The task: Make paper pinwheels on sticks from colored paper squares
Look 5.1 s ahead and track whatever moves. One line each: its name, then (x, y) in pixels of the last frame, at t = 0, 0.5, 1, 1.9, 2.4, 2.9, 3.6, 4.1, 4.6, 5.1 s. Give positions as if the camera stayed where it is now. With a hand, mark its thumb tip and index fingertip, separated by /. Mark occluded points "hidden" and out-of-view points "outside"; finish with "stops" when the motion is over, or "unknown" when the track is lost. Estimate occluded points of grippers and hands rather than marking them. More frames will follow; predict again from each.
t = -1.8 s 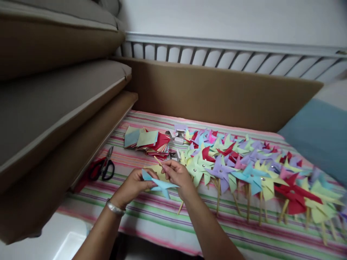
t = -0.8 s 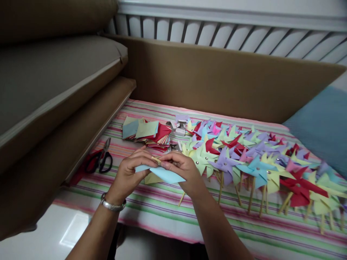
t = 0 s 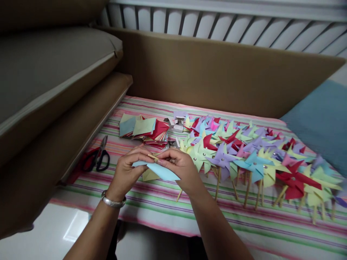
light blue paper pinwheel: (157, 170) (158, 170) (158, 168) (156, 160) (148, 157) (146, 156) (138, 147) (148, 143) (151, 202) outside
thin wooden stick: (155, 157) (154, 158) (155, 158) (150, 155) (145, 151) (148, 156) (152, 163) (159, 160) (175, 234) outside
right hand: (158, 160)/(156, 159) (158, 159)/(157, 159) (158, 159)/(157, 160) (161, 160)/(154, 157) (154, 156)/(151, 151) (159, 159)/(152, 156) (152, 167)/(154, 168) (158, 164)/(160, 166) (183, 248)/(182, 242) outside

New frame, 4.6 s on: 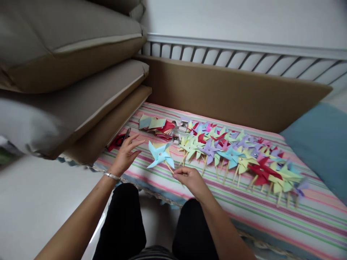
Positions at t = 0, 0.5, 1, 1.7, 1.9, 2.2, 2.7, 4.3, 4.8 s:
light blue paper pinwheel: (159, 155) (167, 168) (172, 168) (177, 165) (176, 167) (177, 166) (178, 167) (234, 172) (225, 169)
thin wooden stick: (170, 170) (181, 190) (185, 189) (188, 189) (187, 192) (189, 191) (189, 190) (227, 188) (222, 189)
left hand: (140, 150)/(145, 141) (151, 156)/(157, 155) (154, 166)/(157, 164) (164, 176)/(166, 164) (155, 163)/(159, 157) (160, 171)/(161, 170) (160, 171)/(164, 161) (137, 200)/(139, 193) unknown
right hand: (173, 174)/(173, 175) (183, 195)/(184, 196) (187, 195)/(187, 195) (189, 194)/(189, 194) (188, 196)/(188, 195) (190, 195)/(189, 195) (190, 197)/(190, 195) (226, 193)/(222, 192) (220, 194)/(219, 192)

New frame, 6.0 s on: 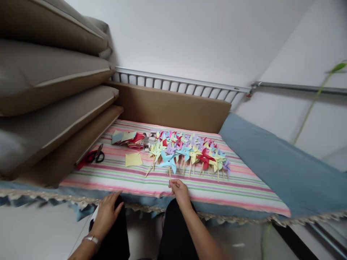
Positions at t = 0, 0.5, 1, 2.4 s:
light blue paper pinwheel: (169, 161) (197, 153) stops
thin wooden stick: (170, 176) (197, 167) (199, 169) hidden
right hand: (170, 181)/(170, 182) (198, 172)/(196, 174) (201, 173)/(199, 173) (182, 160)/(192, 141)

